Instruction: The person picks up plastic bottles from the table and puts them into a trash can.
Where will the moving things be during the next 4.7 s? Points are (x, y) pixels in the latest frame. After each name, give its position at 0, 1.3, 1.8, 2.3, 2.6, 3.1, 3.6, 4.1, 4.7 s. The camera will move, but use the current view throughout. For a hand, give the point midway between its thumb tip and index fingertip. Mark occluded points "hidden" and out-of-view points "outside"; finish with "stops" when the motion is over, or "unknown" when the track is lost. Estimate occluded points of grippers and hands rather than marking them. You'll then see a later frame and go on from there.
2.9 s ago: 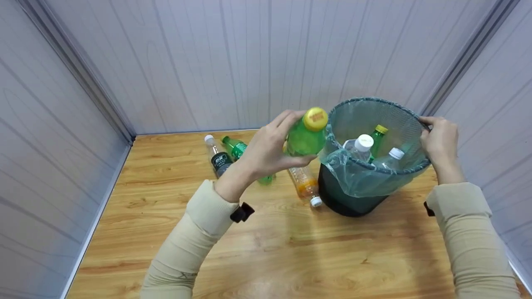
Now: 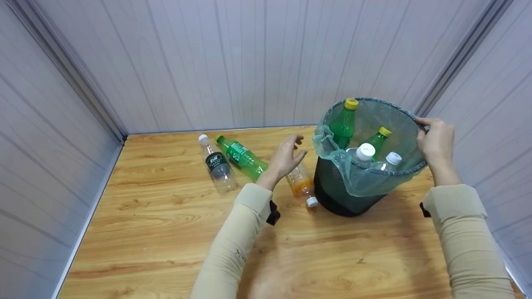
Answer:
orange-labeled bottle with white cap: (300, 179) (294, 170) (294, 178) (290, 180) (289, 181) (290, 181) (287, 182) (282, 165) (280, 133)
left hand: (303, 142) (304, 184) (299, 185) (293, 186) (289, 171) (287, 174) (288, 178) (280, 160) (278, 129)

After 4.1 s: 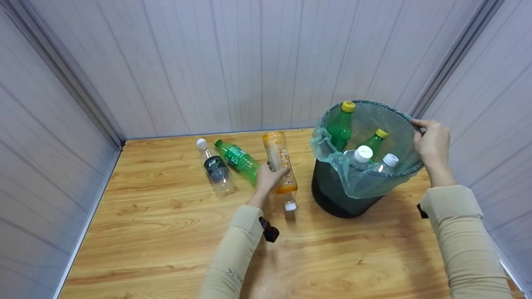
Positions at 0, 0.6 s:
orange-labeled bottle with white cap: (281, 168) (278, 136)
left hand: (279, 163) (276, 133)

